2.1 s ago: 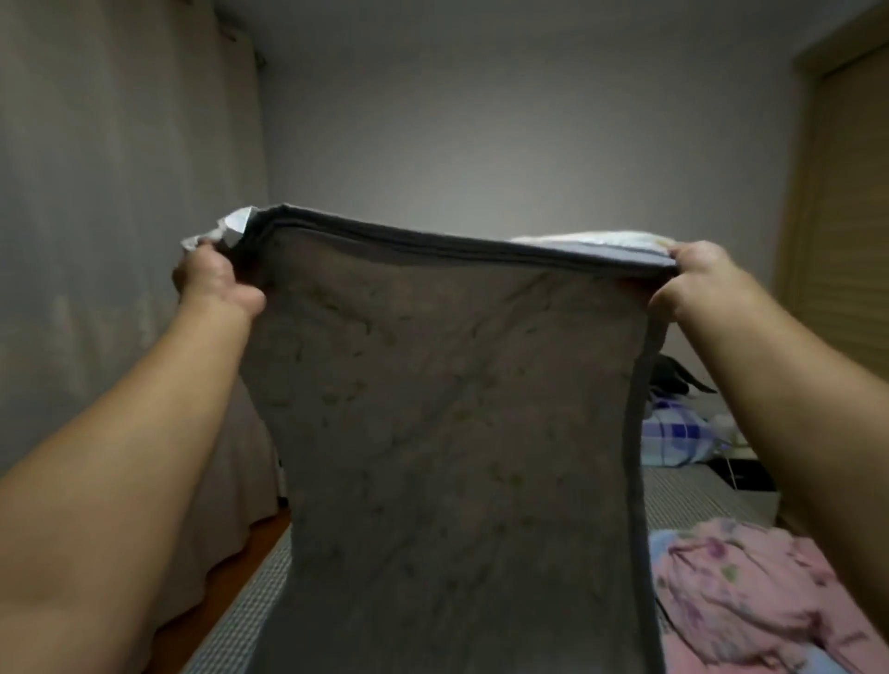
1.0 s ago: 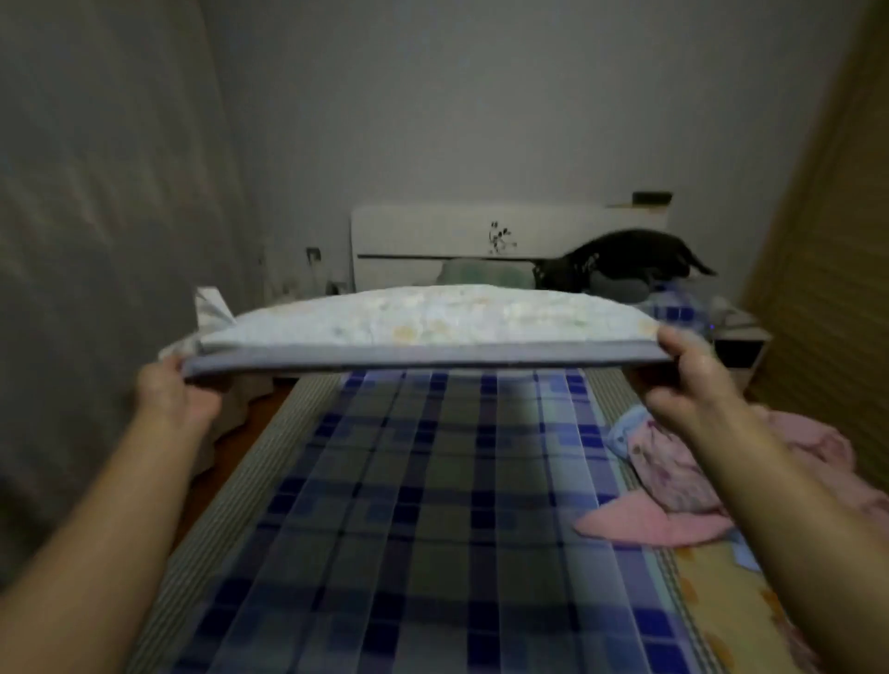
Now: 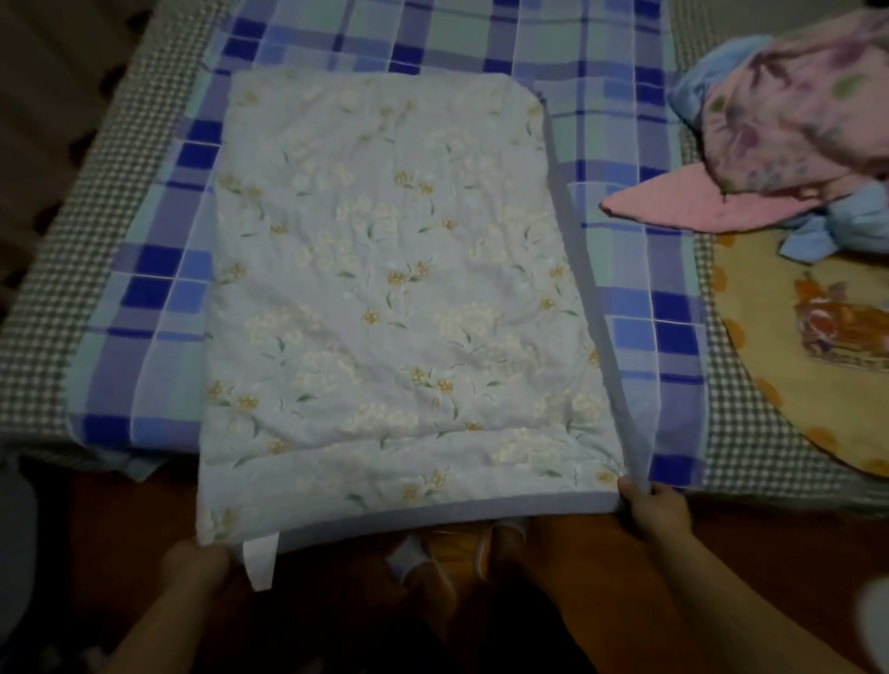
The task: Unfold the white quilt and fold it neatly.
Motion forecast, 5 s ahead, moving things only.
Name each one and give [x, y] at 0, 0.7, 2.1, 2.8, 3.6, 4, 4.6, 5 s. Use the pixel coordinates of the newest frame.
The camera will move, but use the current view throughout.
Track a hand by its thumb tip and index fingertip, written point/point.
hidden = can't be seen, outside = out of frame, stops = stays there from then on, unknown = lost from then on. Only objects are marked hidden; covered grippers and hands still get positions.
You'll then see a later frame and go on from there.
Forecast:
white floral quilt with grey trim: [400, 281] [390, 272] [398, 260] [394, 231] [394, 288] [399, 293] [425, 313] [438, 288]
left hand: [226, 551]/[211, 562] [464, 163]/[449, 151] [448, 177]/[426, 166] [505, 232]/[486, 232] [465, 433]/[450, 418] [461, 461]/[448, 440] [583, 313]/[596, 315] [588, 265]/[570, 268]
right hand: [620, 484]/[630, 496] [586, 155]/[578, 152] [528, 105]/[536, 119] [547, 138]/[554, 147] [595, 352]/[605, 352] [593, 378]/[596, 391] [596, 377]/[595, 382] [597, 381]/[605, 397]

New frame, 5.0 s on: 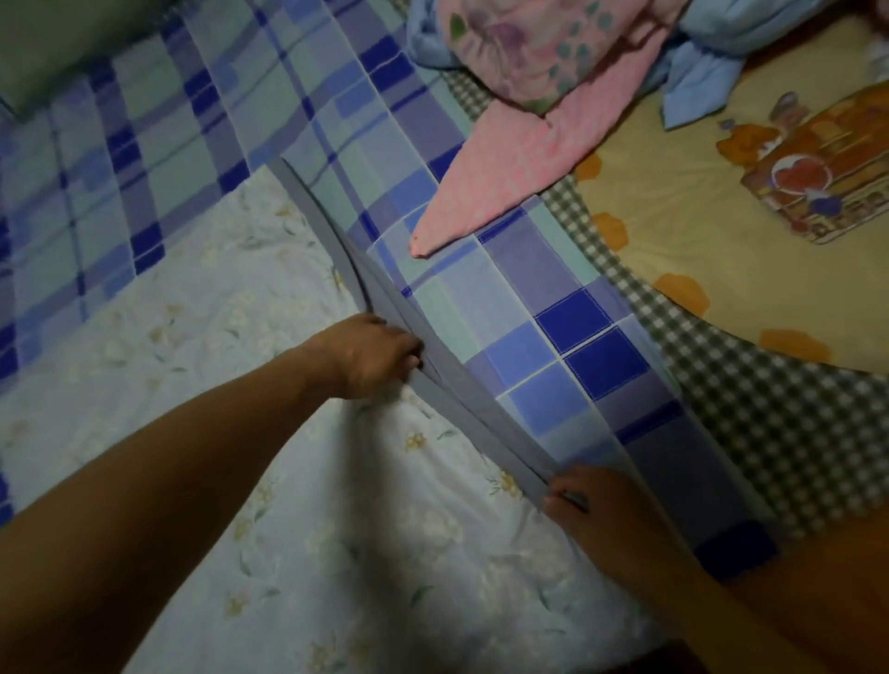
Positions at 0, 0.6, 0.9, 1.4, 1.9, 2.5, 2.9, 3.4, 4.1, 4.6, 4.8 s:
white floral quilt with grey trim: [278, 521] [283, 490] [274, 492] [278, 493] [279, 491] [270, 542] [263, 550] [258, 579] outside outside outside
left hand: [424, 358]/[422, 359] [430, 321]/[429, 327] [449, 374]/[451, 358] [398, 324]/[408, 305] [361, 271]/[362, 256] outside/[473, 617] outside outside outside outside outside
right hand: [545, 494]/[566, 520] [539, 488]/[550, 497] [551, 504]/[553, 492] [565, 492]/[570, 493] [562, 495]/[567, 496] [647, 644]/[657, 642] outside/[613, 673] [578, 658]/[564, 640] outside outside outside

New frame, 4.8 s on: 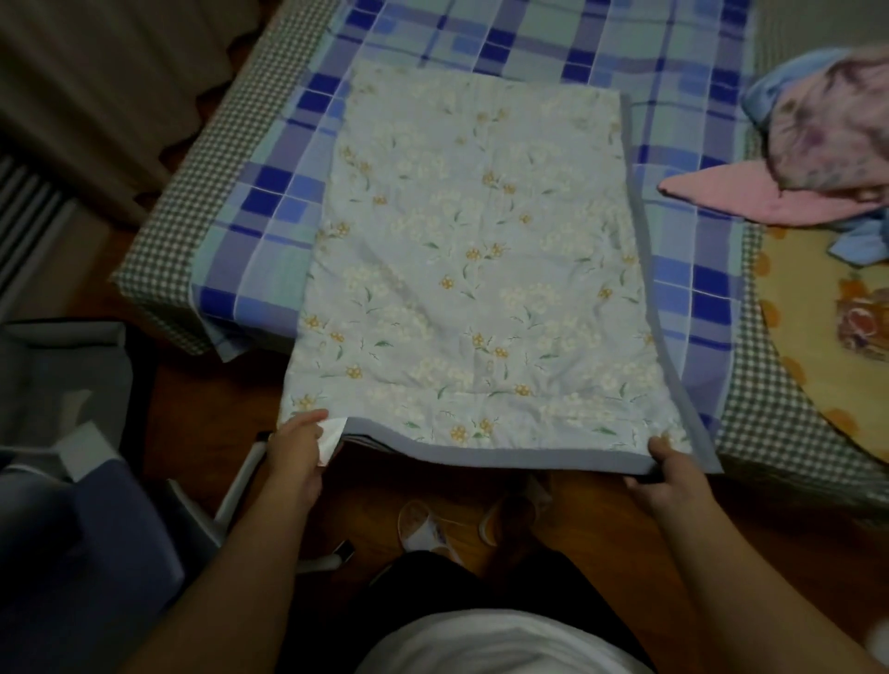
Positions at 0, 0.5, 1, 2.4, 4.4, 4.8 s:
white floral quilt with grey trim: [481, 258] [478, 263] [475, 258] [481, 259] [490, 168] [479, 192]
left hand: [320, 433]/[326, 410] [331, 415]/[323, 412] [314, 395]/[314, 383] [328, 378]/[314, 370] [323, 109]/[328, 124] [377, 80]/[363, 95]
right hand: [642, 436]/[648, 438] [640, 437]/[649, 441] [635, 434]/[645, 438] [645, 438]/[655, 440] [615, 118]/[623, 119] [589, 90]/[611, 87]

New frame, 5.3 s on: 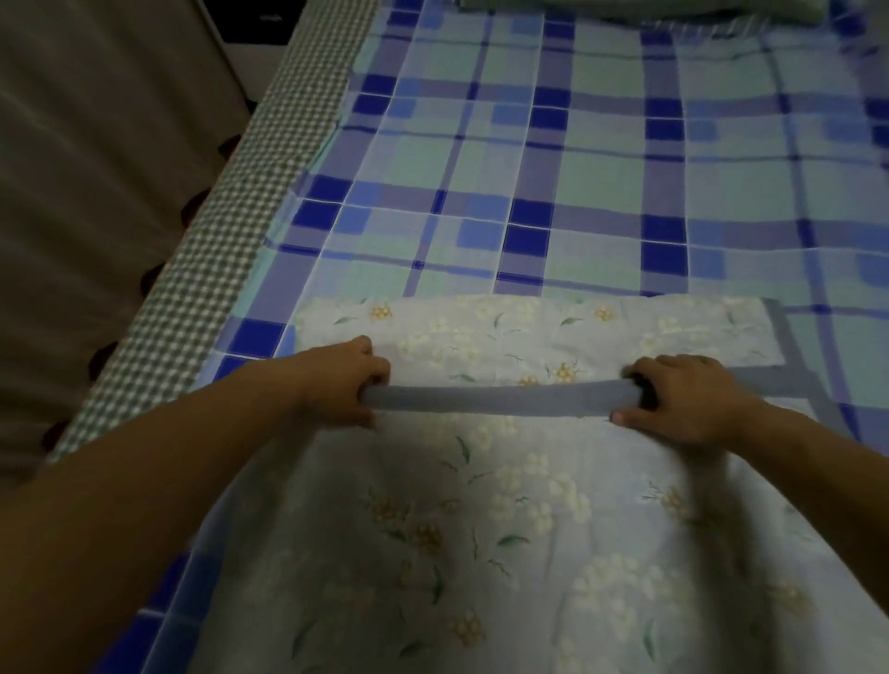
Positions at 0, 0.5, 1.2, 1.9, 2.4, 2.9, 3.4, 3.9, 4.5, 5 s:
white floral quilt with grey trim: [535, 507] [538, 524] [535, 480] [531, 443] [529, 433] [518, 438] [531, 449] [524, 458] [539, 483] [571, 509]
left hand: [379, 421]/[384, 391] [350, 448]/[357, 427] [361, 405]/[354, 408] [360, 296]/[336, 321] [383, 287]/[375, 269] [477, 305]/[461, 287] [440, 401]/[415, 353] [353, 423]/[324, 375] [328, 542]/[295, 484] [314, 537]/[330, 532]
right hand: [608, 410]/[622, 374] [681, 473]/[685, 449] [701, 377]/[704, 365] [712, 315]/[724, 314] [689, 289]/[702, 281] [654, 309]/[675, 283] [627, 332]/[652, 289] [534, 320]/[551, 280] [536, 630]/[554, 565] [554, 608]/[554, 575]

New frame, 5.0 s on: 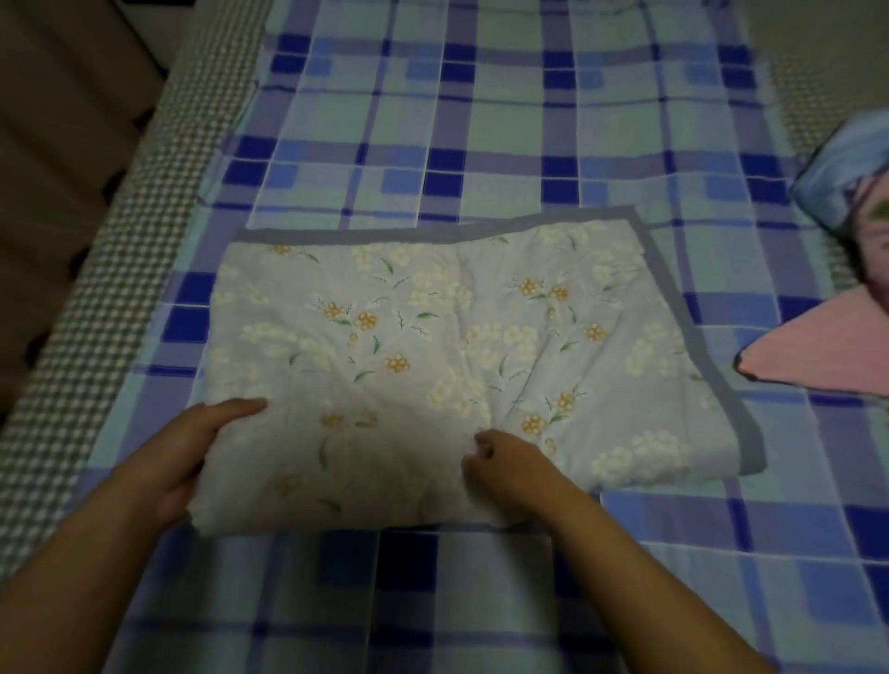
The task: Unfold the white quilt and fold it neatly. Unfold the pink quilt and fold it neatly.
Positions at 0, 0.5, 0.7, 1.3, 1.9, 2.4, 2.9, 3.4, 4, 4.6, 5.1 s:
white floral quilt with grey trim: [472, 375] [547, 335] [527, 353] [468, 368] [426, 350] [429, 356] [442, 352] [448, 348] [410, 365] [276, 267] [276, 267]
left hand: [267, 405]/[281, 406] [783, 366]/[735, 331] [612, 366]/[587, 328] [464, 327]/[432, 317] [517, 529]/[512, 487] [554, 582]/[565, 559] [555, 452]/[548, 403] [478, 450]/[406, 475] [145, 450]/[170, 437] [177, 550]/[142, 519] [831, 397]/[835, 383]
right hand: [468, 453]/[472, 438] [669, 272]/[663, 265] [651, 295]/[675, 286] [641, 320]/[651, 298] [592, 245]/[599, 259] [613, 285]/[626, 265] [587, 254]/[599, 208] [591, 318]/[601, 330] [490, 338]/[478, 333] [422, 404]/[411, 410] outside

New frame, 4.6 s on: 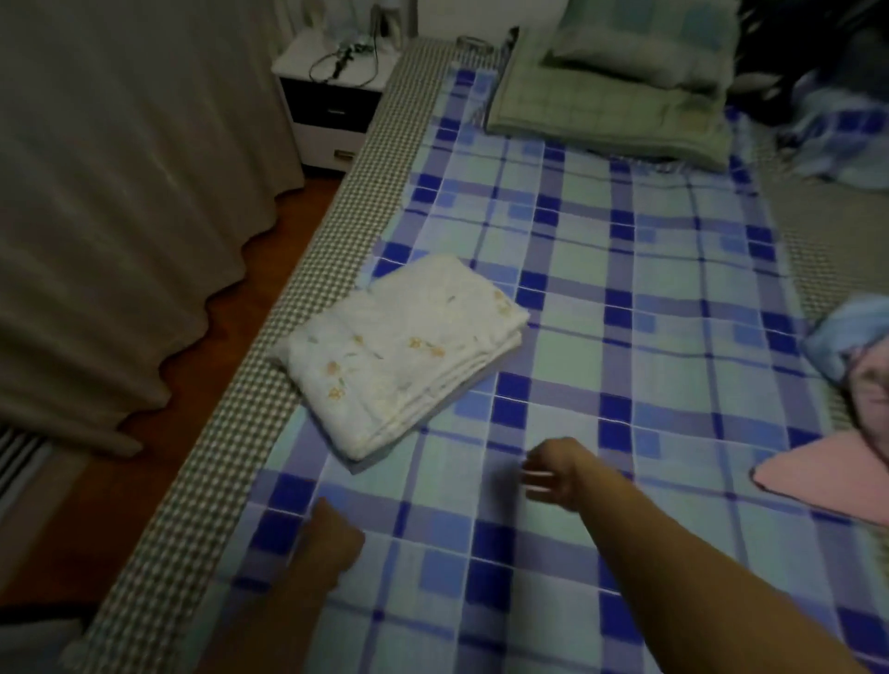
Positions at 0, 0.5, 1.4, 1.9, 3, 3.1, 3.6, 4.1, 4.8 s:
pink floral quilt: [850, 452] [850, 452] [850, 452] outside outside outside [808, 573] [789, 580] outside
left hand: [355, 536]/[324, 511] [791, 494]/[794, 487] outside outside unknown
right hand: [532, 463]/[525, 466] outside outside outside unknown

